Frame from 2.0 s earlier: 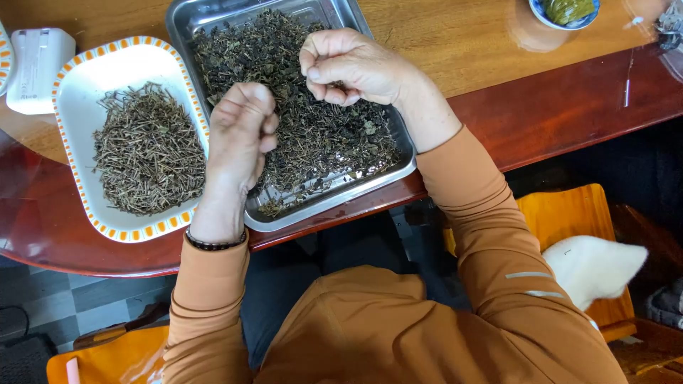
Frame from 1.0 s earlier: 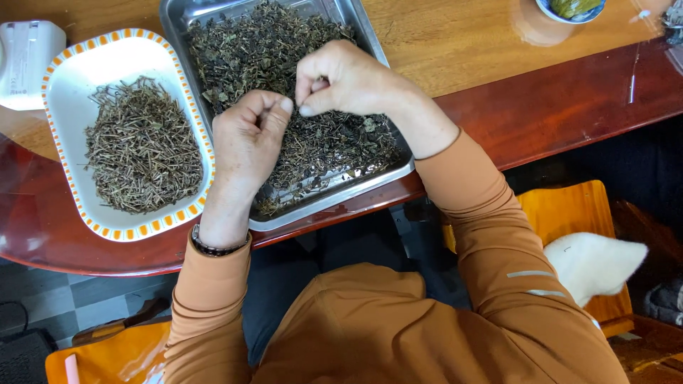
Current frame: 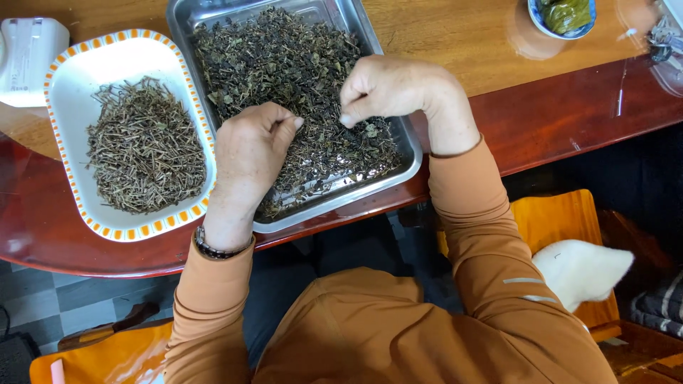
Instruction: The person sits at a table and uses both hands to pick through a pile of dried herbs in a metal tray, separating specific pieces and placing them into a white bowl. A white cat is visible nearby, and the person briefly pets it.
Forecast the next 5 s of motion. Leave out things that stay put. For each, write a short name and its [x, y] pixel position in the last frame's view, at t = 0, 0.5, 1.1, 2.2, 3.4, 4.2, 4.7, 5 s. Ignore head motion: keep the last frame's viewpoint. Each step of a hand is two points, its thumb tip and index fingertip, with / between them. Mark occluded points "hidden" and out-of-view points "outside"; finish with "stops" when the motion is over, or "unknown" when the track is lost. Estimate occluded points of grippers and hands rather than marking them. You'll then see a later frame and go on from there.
left hand: [298, 119]/[290, 123] [257, 90]/[258, 98] [315, 172]/[320, 179] [289, 120]/[277, 92] [284, 112]/[280, 96] [282, 119]/[284, 107] [287, 120]/[283, 97] [287, 121]/[284, 111]
right hand: [339, 124]/[365, 127] [313, 108]/[302, 107] [328, 159]/[328, 166] [306, 106]/[292, 91] [300, 60]/[317, 70] [313, 107]/[309, 103] [306, 104]/[304, 103] [308, 90]/[314, 90]

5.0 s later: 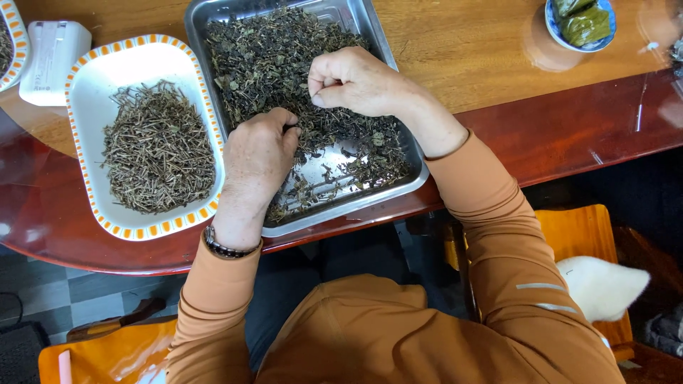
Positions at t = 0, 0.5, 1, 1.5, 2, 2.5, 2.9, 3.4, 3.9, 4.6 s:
left hand: [295, 130]/[293, 120] [295, 125]/[294, 115] [298, 126]/[297, 116] [315, 134]/[311, 124] [313, 145]/[311, 124] [294, 125]/[303, 113] [324, 137]/[324, 114] [297, 130]/[303, 119] [308, 129]/[309, 115] [312, 137]/[308, 137]
right hand: [317, 101]/[322, 102] [311, 113]/[306, 113] [305, 104]/[303, 106] [339, 91]/[332, 94] [334, 128]/[340, 127] [334, 75]/[330, 81] [330, 77]/[320, 79] [336, 129]/[324, 123] [321, 98]/[319, 99] [318, 75]/[327, 80]

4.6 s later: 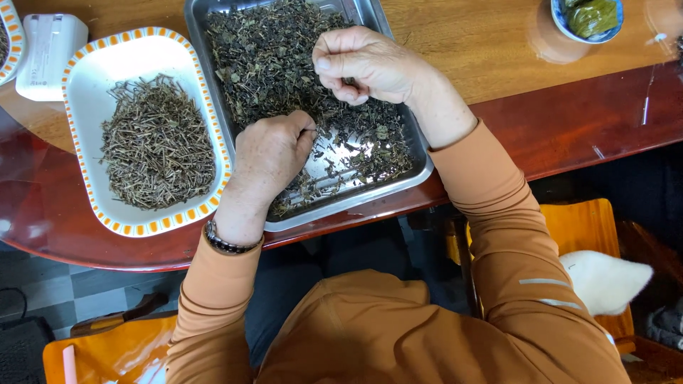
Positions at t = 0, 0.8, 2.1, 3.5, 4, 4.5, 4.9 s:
left hand: [311, 132]/[306, 132] [301, 120]/[306, 119] [254, 83]/[263, 97] [305, 108]/[300, 100] [257, 87]/[257, 77] [292, 100]/[294, 94] [292, 100]/[296, 97]
right hand: [316, 68]/[325, 73] [319, 112]/[316, 111] [322, 104]/[322, 108] [300, 110]/[317, 114] [315, 127]/[310, 120] [318, 84]/[323, 87] [312, 75]/[331, 91]

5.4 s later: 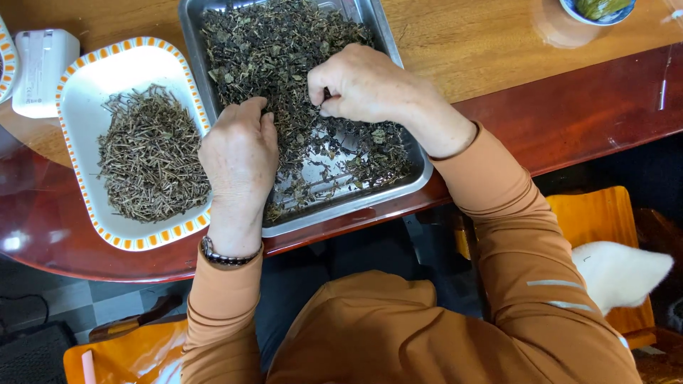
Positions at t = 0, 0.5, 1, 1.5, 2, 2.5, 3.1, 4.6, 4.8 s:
left hand: [264, 114]/[262, 102] [276, 120]/[272, 126] [284, 112]/[278, 111] [296, 129]/[293, 126] [291, 131]/[287, 132] [299, 117]/[303, 113] [246, 98]/[247, 106] [322, 159]/[331, 148] [318, 151]/[314, 159]
right hand: [323, 112]/[313, 106] [312, 91]/[312, 95] [311, 75]/[320, 81] [317, 65]/[318, 70] [319, 130]/[304, 121] [313, 94]/[317, 99] [327, 96]/[318, 96] [314, 80]/[309, 75] [323, 75]/[310, 70]

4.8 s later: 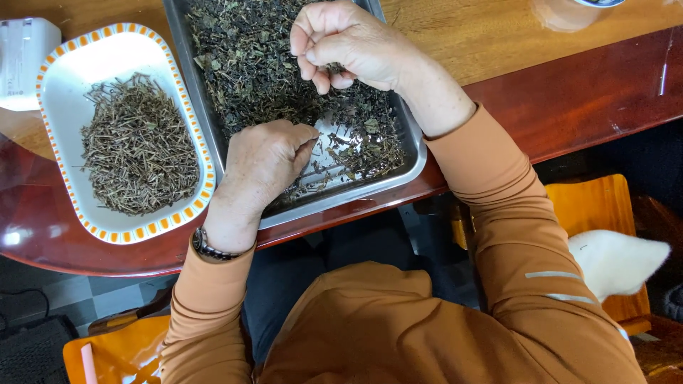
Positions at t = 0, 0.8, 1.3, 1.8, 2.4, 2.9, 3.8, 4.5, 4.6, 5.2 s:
left hand: [310, 139]/[306, 147] [311, 145]/[306, 146] [280, 106]/[284, 111] [280, 104]/[284, 108] [269, 113]/[273, 108] [276, 113]/[276, 108] [272, 97]/[271, 104] [236, 80]/[235, 92] [235, 82]/[239, 75] [274, 99]/[264, 76]
right hand: [312, 58]/[298, 52] [309, 67]/[297, 66] [285, 91]/[300, 97] [278, 87]/[300, 97] [327, 103]/[328, 107] [344, 118]/[348, 127] [288, 105]/[288, 100] [291, 117]/[287, 116] [292, 114]/[289, 115] [281, 89]/[286, 91]

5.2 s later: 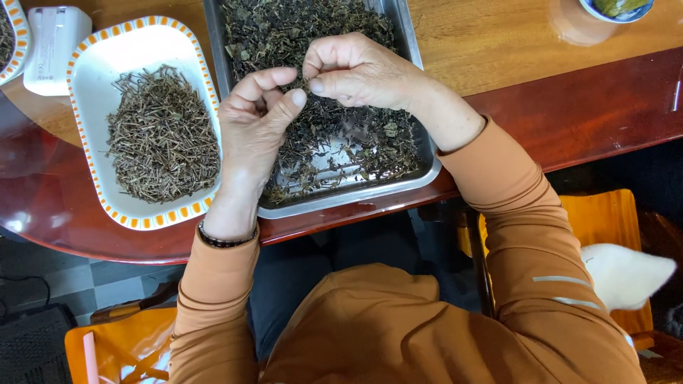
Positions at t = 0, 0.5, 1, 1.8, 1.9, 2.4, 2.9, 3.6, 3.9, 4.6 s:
left hand: [303, 95]/[294, 72] [256, 70]/[256, 91] [306, 100]/[313, 88] [281, 80]/[280, 73] [284, 81]/[280, 72] [291, 93]/[294, 86] [294, 97]/[296, 88] [296, 97]/[298, 82] [266, 117]/[262, 129] [305, 75]/[308, 88]
right hand: [311, 86]/[316, 88] [311, 88]/[317, 87] [313, 81]/[315, 82] [314, 134]/[290, 134] [321, 142]/[292, 144] [314, 90]/[308, 96] [319, 82]/[319, 87] [348, 59]/[330, 56] [357, 48]/[335, 51] [332, 88]/[331, 88]

